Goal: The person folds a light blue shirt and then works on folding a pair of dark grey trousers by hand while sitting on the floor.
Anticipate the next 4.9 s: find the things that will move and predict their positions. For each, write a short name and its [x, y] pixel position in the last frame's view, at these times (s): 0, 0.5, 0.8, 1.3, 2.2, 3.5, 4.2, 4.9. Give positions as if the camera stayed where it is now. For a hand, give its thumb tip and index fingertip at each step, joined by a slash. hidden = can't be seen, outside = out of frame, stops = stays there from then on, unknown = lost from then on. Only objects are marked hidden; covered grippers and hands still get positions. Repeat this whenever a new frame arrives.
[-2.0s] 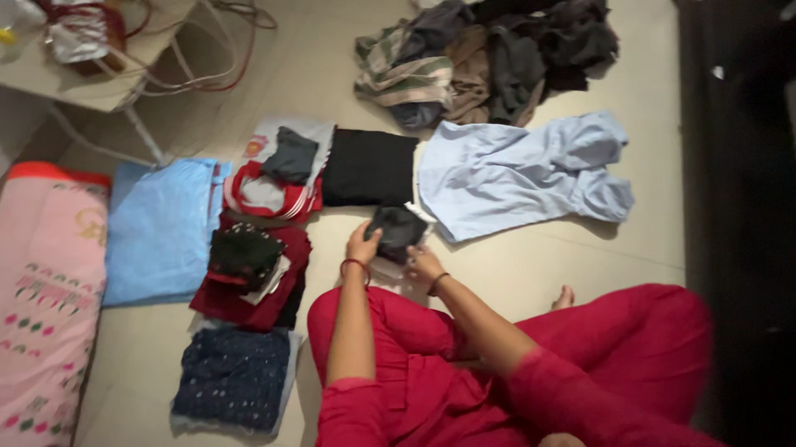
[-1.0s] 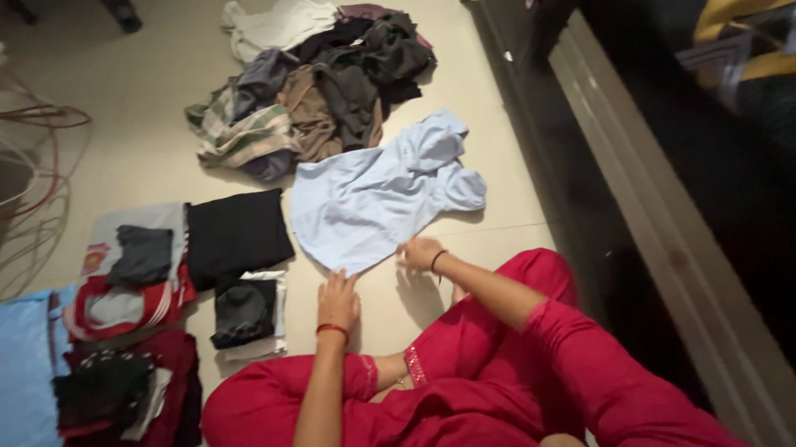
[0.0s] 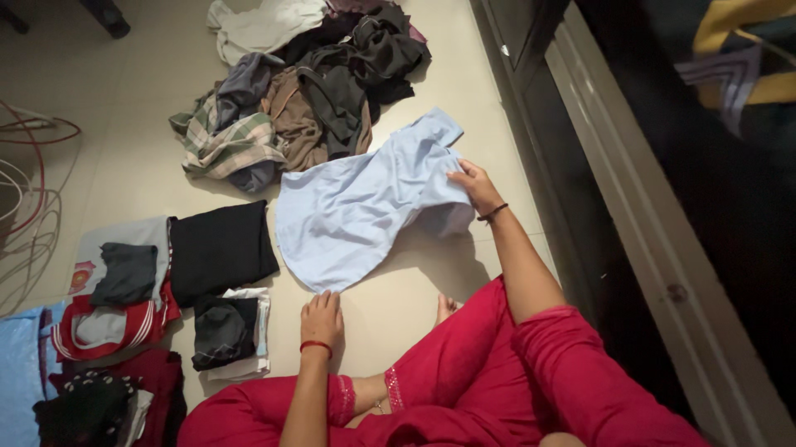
light blue shirt: [367, 205] [377, 215] [377, 218] [379, 219] [394, 228] [397, 231] [397, 236] [398, 239]
left hand: [339, 312]/[336, 293] [330, 312]/[325, 297] [329, 314]/[324, 303] [327, 312]/[323, 303] [327, 311]/[327, 305] [322, 243]/[305, 228] [321, 199]/[306, 183] [316, 232]/[319, 229]
right hand: [448, 174]/[443, 165] [473, 199]/[466, 179] [481, 248]/[480, 226] [525, 232]/[536, 231] [480, 212]/[483, 210] [455, 169]/[459, 164] [433, 123]/[441, 115] [462, 168]/[456, 158]

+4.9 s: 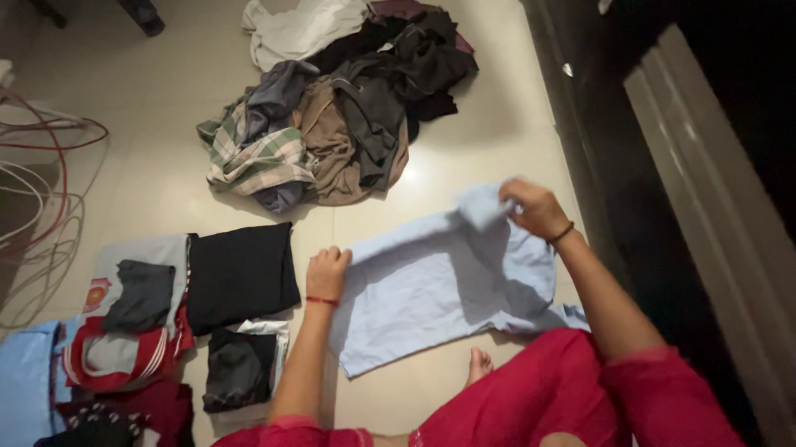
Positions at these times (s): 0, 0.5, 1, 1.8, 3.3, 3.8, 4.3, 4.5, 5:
light blue shirt: [429, 279] [431, 285] [427, 280] [432, 274] [445, 291] [439, 296] [429, 298] [430, 295] [428, 291]
left hand: [341, 263]/[344, 259] [359, 296]/[359, 281] [370, 278]/[359, 260] [373, 264]/[347, 249] [409, 354]/[405, 346] [408, 377]/[408, 368] [328, 293]/[325, 304] [320, 274]/[320, 284] [338, 273]/[322, 262]
right hand: [509, 211]/[503, 200] [495, 235]/[495, 220] [498, 264]/[514, 268] [507, 203]/[519, 187] [516, 238]/[502, 230] [511, 236]/[503, 231] [506, 222]/[504, 217] [501, 219]/[501, 214] [502, 210]/[495, 202]

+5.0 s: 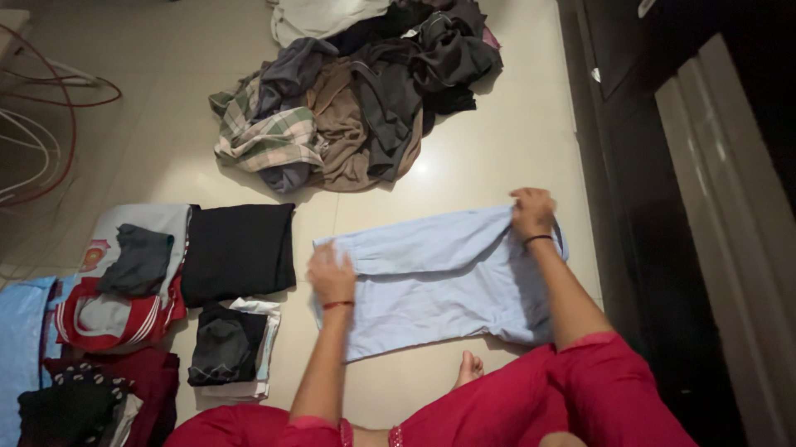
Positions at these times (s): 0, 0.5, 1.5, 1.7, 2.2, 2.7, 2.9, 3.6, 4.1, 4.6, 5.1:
light blue shirt: [435, 281] [441, 279] [450, 269] [447, 274] [440, 279] [446, 275] [442, 271] [430, 259] [429, 263] [433, 268] [434, 279]
left hand: [347, 254]/[332, 242] [404, 268]/[388, 241] [360, 342]/[363, 329] [354, 337]/[356, 333] [346, 342]/[348, 341] [342, 323]/[341, 315] [341, 308]/[341, 301] [334, 293]/[325, 277] [337, 289]/[331, 275] [327, 305]/[325, 278] [392, 306]/[397, 283]
right hand: [518, 205]/[512, 197] [455, 251]/[452, 229] [584, 343]/[593, 326] [587, 348]/[598, 339] [611, 342]/[608, 348] [605, 283]/[612, 277] [575, 240]/[578, 231] [523, 245]/[533, 235] [529, 267]/[539, 260] [527, 286]/[545, 284] [521, 221]/[526, 222]

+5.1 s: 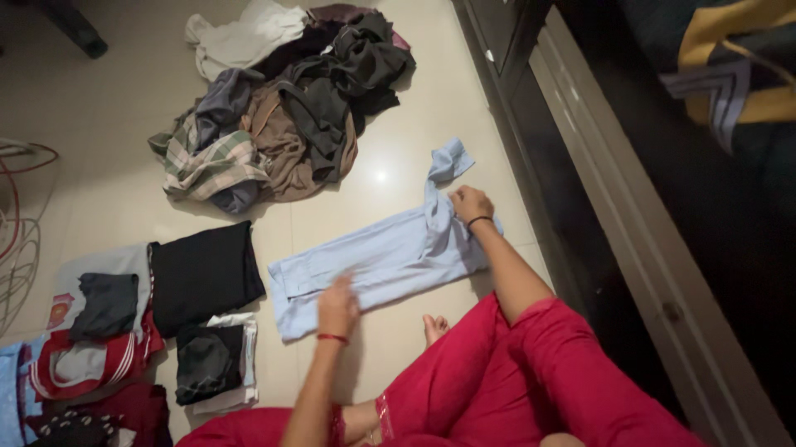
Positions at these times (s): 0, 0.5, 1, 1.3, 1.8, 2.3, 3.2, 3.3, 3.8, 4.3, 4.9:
left hand: [352, 296]/[351, 273] [445, 291]/[443, 267] [413, 279]/[407, 261] [308, 277]/[329, 262] [312, 278]/[323, 280] [306, 264]/[307, 258] [297, 309]/[302, 301] [301, 316]/[302, 303] [294, 318]/[289, 305] [322, 322]/[309, 300] [296, 319]/[262, 318]
right hand: [451, 196]/[457, 196] [435, 175]/[440, 166] [436, 173]/[441, 152] [395, 271]/[381, 262] [465, 251]/[469, 239] [468, 244]/[475, 241] [464, 247]/[469, 250] [463, 251]/[472, 254] [447, 240]/[445, 238] [359, 308]/[356, 278] [297, 305]/[305, 289]

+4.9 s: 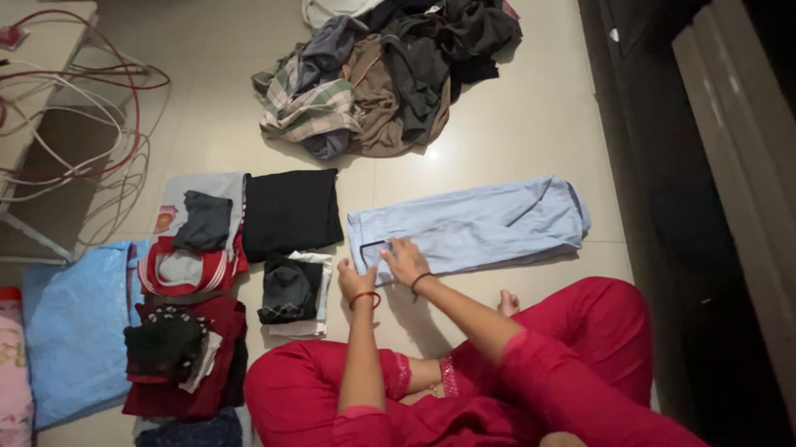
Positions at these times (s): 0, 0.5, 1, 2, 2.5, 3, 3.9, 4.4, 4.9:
light blue shirt: [466, 228] [456, 241] [473, 240] [480, 242] [466, 238] [446, 263] [446, 264] [420, 250] [417, 259]
left hand: [376, 265]/[345, 258] [398, 279]/[385, 252] [366, 270]/[361, 253] [402, 277]/[402, 277] [419, 266]/[412, 262] [412, 273]/[405, 254] [418, 274]/[419, 274] [412, 250]/[401, 240] [422, 298]/[431, 268]
right hand: [382, 251]/[389, 238] [365, 256]/[374, 251] [441, 236]/[432, 246] [470, 233]/[476, 220] [425, 257]/[432, 235] [406, 308]/[420, 272] [444, 276]/[432, 278] [456, 281]/[466, 274] [510, 271]/[500, 244]

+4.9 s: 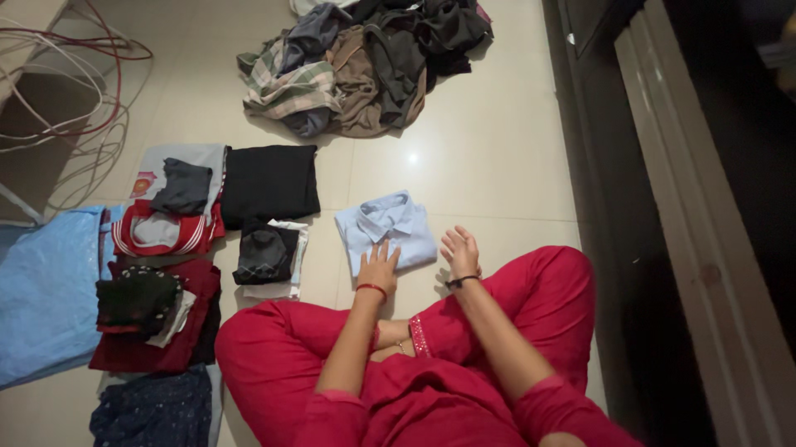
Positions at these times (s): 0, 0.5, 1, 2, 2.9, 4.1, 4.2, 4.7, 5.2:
light blue shirt: [386, 235] [385, 242] [373, 234] [370, 236] [372, 242] [362, 242] [361, 244] [373, 256] [317, 187]
left hand: [389, 272]/[398, 243] [355, 238]/[340, 236] [343, 237]/[325, 235] [357, 253]/[333, 224] [337, 246]/[338, 242] [369, 257]/[331, 241] [357, 255]/[319, 245] [355, 265]/[347, 271] [269, 207]/[267, 192]
right hand: [468, 242]/[460, 220] [416, 220]/[420, 225] [404, 209]/[407, 205] [412, 244]/[407, 244] [393, 219]/[389, 219] [372, 243]/[370, 221] [379, 227]/[389, 207] [393, 248]/[409, 248] [352, 181]/[354, 173]

